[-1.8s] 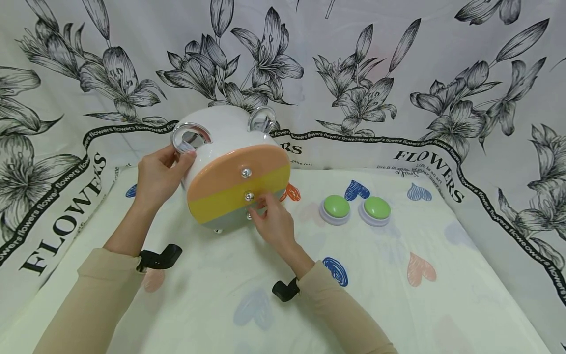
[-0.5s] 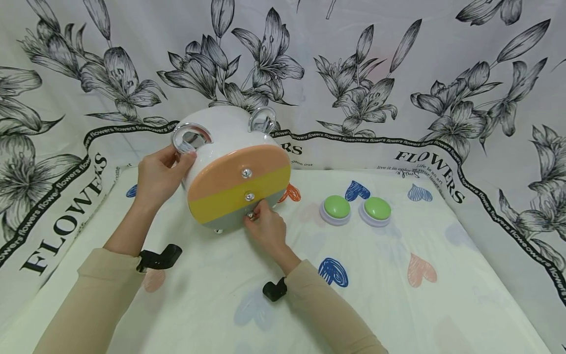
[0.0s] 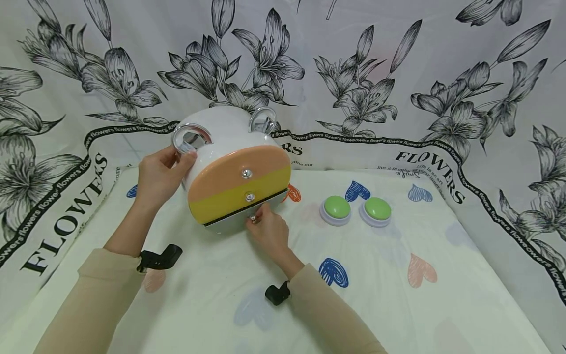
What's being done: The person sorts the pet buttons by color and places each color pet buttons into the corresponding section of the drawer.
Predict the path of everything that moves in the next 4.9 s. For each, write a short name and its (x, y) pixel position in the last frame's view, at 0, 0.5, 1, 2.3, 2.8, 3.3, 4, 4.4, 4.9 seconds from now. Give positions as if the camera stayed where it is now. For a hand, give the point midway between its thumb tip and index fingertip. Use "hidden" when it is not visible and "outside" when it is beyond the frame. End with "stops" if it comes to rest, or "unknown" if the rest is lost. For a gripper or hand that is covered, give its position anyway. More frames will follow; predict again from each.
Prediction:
gray-green drawer: (243, 219) (248, 220) (251, 223) (256, 231) (258, 233) stops
right hand: (246, 221) (252, 228) (257, 236) (267, 254) (270, 258) (272, 261) (272, 263) (273, 262) (301, 248)

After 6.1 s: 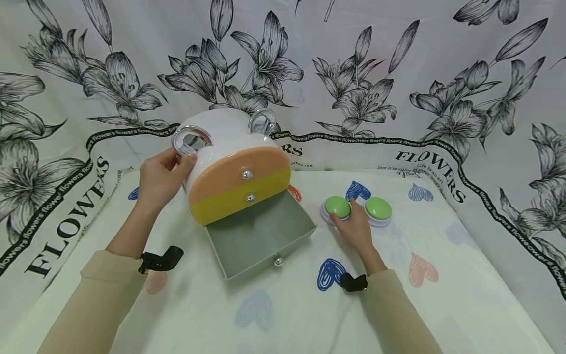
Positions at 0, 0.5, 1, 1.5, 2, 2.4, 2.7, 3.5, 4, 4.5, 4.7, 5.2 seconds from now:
green pet button: (336, 208) (336, 208) (336, 206) (332, 196) (311, 197) (290, 211) (275, 219) (254, 227) stops
right hand: (337, 207) (335, 209) (334, 207) (330, 196) (309, 196) (287, 210) (271, 219) (250, 227) (251, 223) (251, 221) (254, 217) (271, 208)

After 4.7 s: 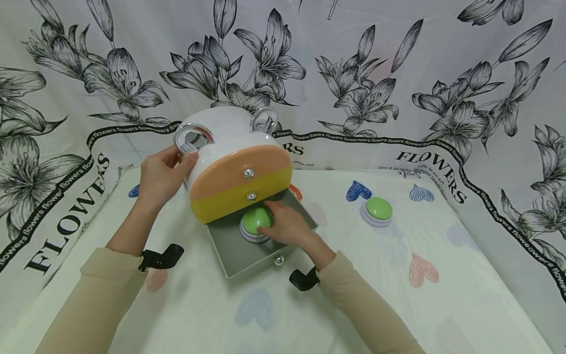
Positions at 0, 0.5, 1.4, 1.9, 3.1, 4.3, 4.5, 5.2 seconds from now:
green pet button: (378, 210) (378, 210) (378, 210) (378, 210) (378, 209) (343, 193) (332, 194) (295, 214)
right hand: (255, 216) (272, 207) (344, 188) (372, 196) (377, 209) (341, 191) (328, 194) (290, 213)

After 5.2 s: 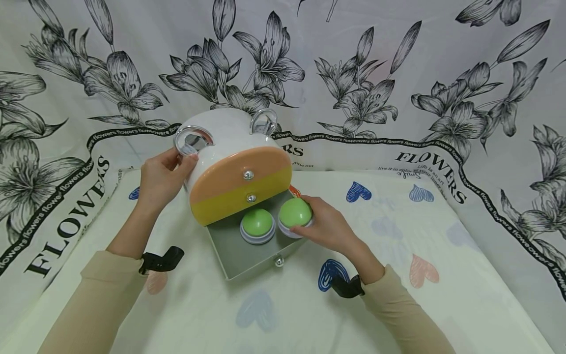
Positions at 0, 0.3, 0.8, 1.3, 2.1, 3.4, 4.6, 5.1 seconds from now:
green pet button: (294, 215) (288, 217) (284, 220) (281, 224) (276, 232) stops
right hand: (290, 214) (283, 216) (279, 219) (275, 224) (270, 233) (277, 223) (277, 265) (273, 266)

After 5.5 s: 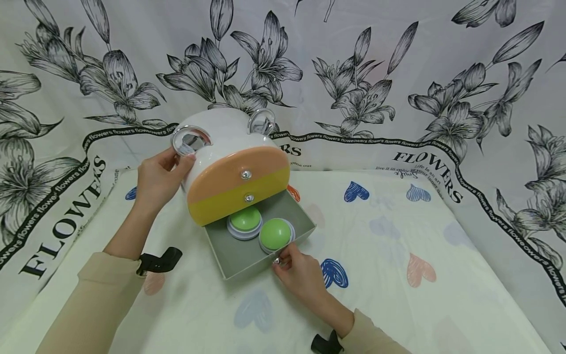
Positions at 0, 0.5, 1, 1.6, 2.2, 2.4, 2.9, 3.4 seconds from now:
gray-green drawer: (251, 247) (247, 241) (246, 235) (245, 229) (244, 223) (243, 222) stops
right hand: (270, 264) (266, 255) (262, 246) (255, 236) (248, 225) (246, 223) stops

